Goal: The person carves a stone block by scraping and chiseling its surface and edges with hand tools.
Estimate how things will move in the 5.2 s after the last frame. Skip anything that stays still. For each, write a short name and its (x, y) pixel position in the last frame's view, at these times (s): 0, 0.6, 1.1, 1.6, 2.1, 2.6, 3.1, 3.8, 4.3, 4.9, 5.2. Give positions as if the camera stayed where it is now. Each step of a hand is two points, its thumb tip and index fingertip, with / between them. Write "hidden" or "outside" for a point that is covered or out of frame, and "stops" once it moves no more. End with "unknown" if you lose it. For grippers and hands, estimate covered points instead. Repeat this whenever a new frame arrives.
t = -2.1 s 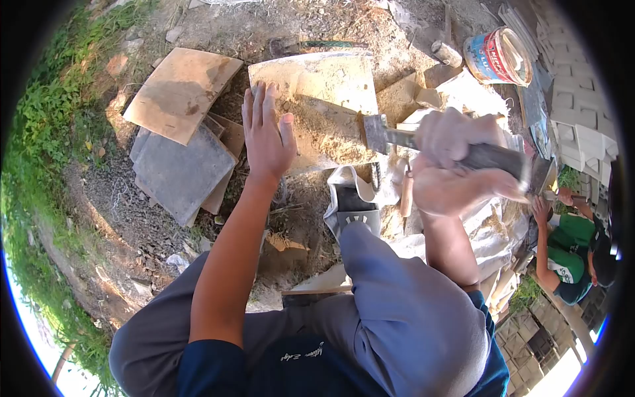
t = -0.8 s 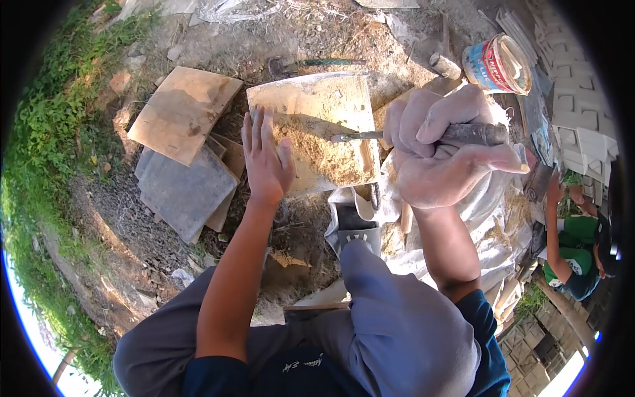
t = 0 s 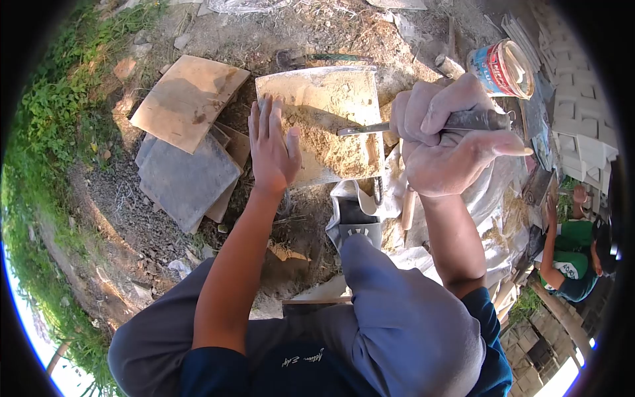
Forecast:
long flat steel chisel: (427, 123) (441, 142) (430, 141) (400, 128) (390, 125) (389, 122) (392, 115) (403, 120) (492, 140) (488, 148) (388, 125)
left hand: (295, 124)/(278, 97) (296, 126)/(276, 99) (293, 128)/(276, 100) (295, 129)/(275, 101) (296, 127)/(277, 99) (297, 124)/(278, 96) (296, 125)/(277, 97) (295, 125)/(277, 97) (297, 126)/(280, 99) (360, 149)/(349, 97) (411, 117)/(397, 116)
right hand: (545, 182)/(462, 138) (558, 213)/(454, 139) (502, 169)/(455, 150) (447, 144)/(379, 115) (422, 124)/(390, 142) (386, 102)/(385, 129) (483, 158)/(397, 115) (446, 132)/(413, 143) (601, 220)/(562, 170) (533, 147)/(476, 134) (452, 134)/(420, 103)

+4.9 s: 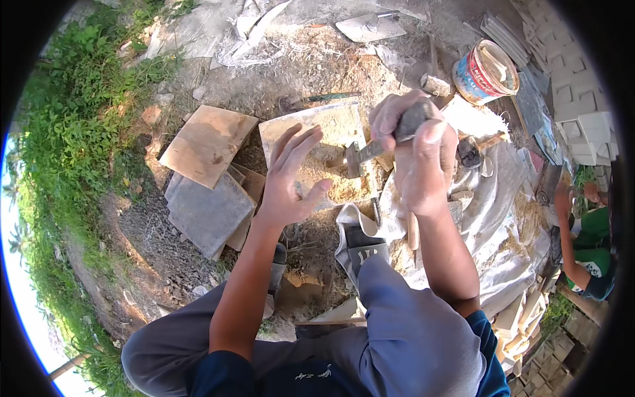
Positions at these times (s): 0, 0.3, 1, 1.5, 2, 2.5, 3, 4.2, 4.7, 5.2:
long flat steel chisel: (392, 137) (330, 144) (290, 194) (304, 191) (302, 188) (305, 199) (310, 205) (306, 194) stops
left hand: (325, 169)/(313, 130) (360, 135)/(354, 137) (305, 150)/(314, 185) (323, 152)/(327, 183) (322, 148)/(325, 184) (318, 157)/(326, 190) (324, 164)/(329, 196) (324, 161)/(324, 191) (312, 156)/(317, 180) (264, 238)/(324, 188)
right hand: (427, 118)/(389, 130) (349, 135)/(342, 121) (371, 152)/(375, 145) (368, 152)/(371, 148) stops

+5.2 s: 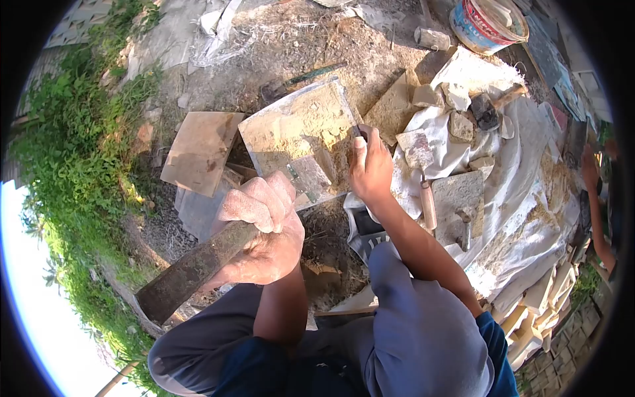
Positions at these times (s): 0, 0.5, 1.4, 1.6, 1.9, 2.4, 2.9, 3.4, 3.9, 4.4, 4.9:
long flat steel chisel: (238, 236) (264, 227) (279, 204) (273, 198) (269, 195) (360, 120) (357, 164) (340, 198) (344, 200) (344, 203) (345, 198)
left hand: (204, 294)/(266, 223) (221, 280)/(293, 214) (240, 259)/(303, 194) (238, 246)/(300, 188) (251, 236)/(296, 188) (239, 145)/(238, 125) (259, 144)/(239, 135) stops
right hand: (355, 138)/(361, 130) (356, 138)/(362, 130) (355, 138)/(363, 128) (354, 139)/(362, 130) (372, 137)/(365, 129) (333, 141)/(322, 145) (367, 169)/(346, 184) (346, 233)/(342, 200) (293, 201)/(324, 201) (297, 196)/(330, 203) (294, 194)/(330, 203)

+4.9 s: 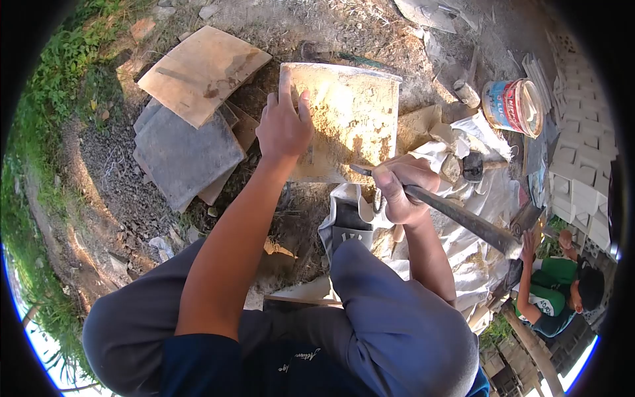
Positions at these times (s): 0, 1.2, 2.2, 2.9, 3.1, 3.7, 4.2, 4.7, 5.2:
long flat steel chisel: (425, 196) (398, 182) (397, 177) (389, 170) (386, 166) (384, 191) (376, 183) (375, 181) (446, 167)
right hand: (375, 170)/(393, 192) (352, 153)/(372, 178) (348, 145)/(369, 177) (326, 150)/(357, 178) (322, 143)/(354, 170) (323, 164)/(358, 187) (318, 154)/(352, 179) (324, 154)/(358, 179) (450, 165)/(412, 168)

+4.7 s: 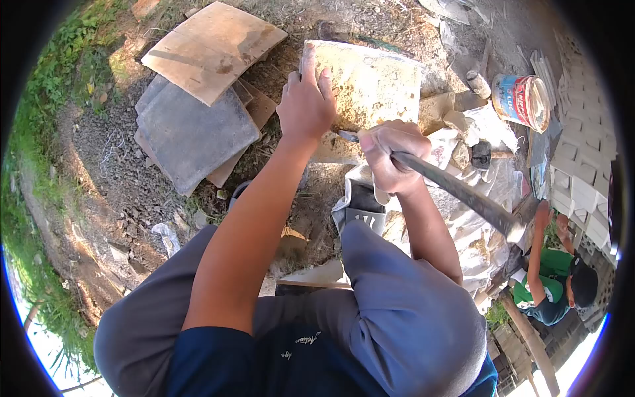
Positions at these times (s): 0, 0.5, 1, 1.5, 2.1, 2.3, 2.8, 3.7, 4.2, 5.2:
long flat steel chisel: (417, 165) (484, 157) (477, 160) (448, 149) (419, 178) (413, 162) (414, 160) (418, 183) (414, 167) (415, 160)
right hand: (368, 134)/(398, 162) (492, 156)/(450, 154) (497, 182)/(436, 157) (482, 167)/(413, 154) (421, 183)/(393, 177) (424, 177)/(388, 168) (421, 158)/(393, 166) (434, 189)/(392, 176) (456, 175)/(395, 163) (457, 164)/(396, 159)

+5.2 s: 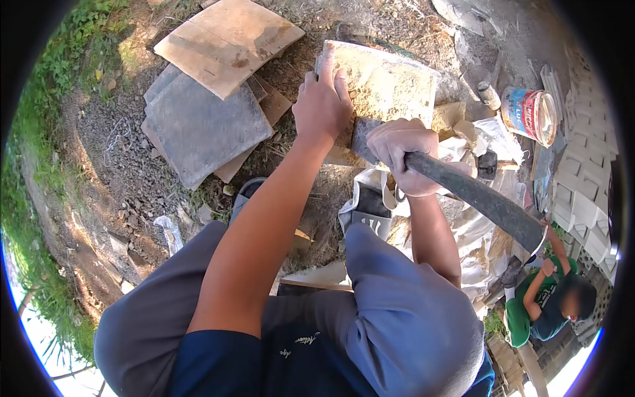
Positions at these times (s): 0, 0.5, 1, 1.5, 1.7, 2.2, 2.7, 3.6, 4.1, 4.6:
long flat steel chisel: (435, 170) (439, 160) (442, 158) (466, 168) (470, 169) (473, 186) (470, 193) (465, 185) (464, 147) (477, 183)
left hand: (339, 75)/(328, 50) (341, 75)/(327, 51) (339, 75)/(329, 50) (339, 75)/(329, 51) (340, 76)/(330, 51) (341, 73)/(331, 51) (340, 72)/(331, 49) (338, 76)/(328, 52) (320, 79)/(314, 58) (295, 123)/(318, 110)
right hand: (476, 178)/(414, 167) (485, 162)/(416, 162) (482, 165)/(417, 162) (517, 225)/(452, 167) (517, 222)/(452, 176) (510, 258)/(456, 194) (485, 225)/(445, 197) (505, 260)/(443, 188) (497, 180)/(426, 146) (503, 205)/(440, 179)

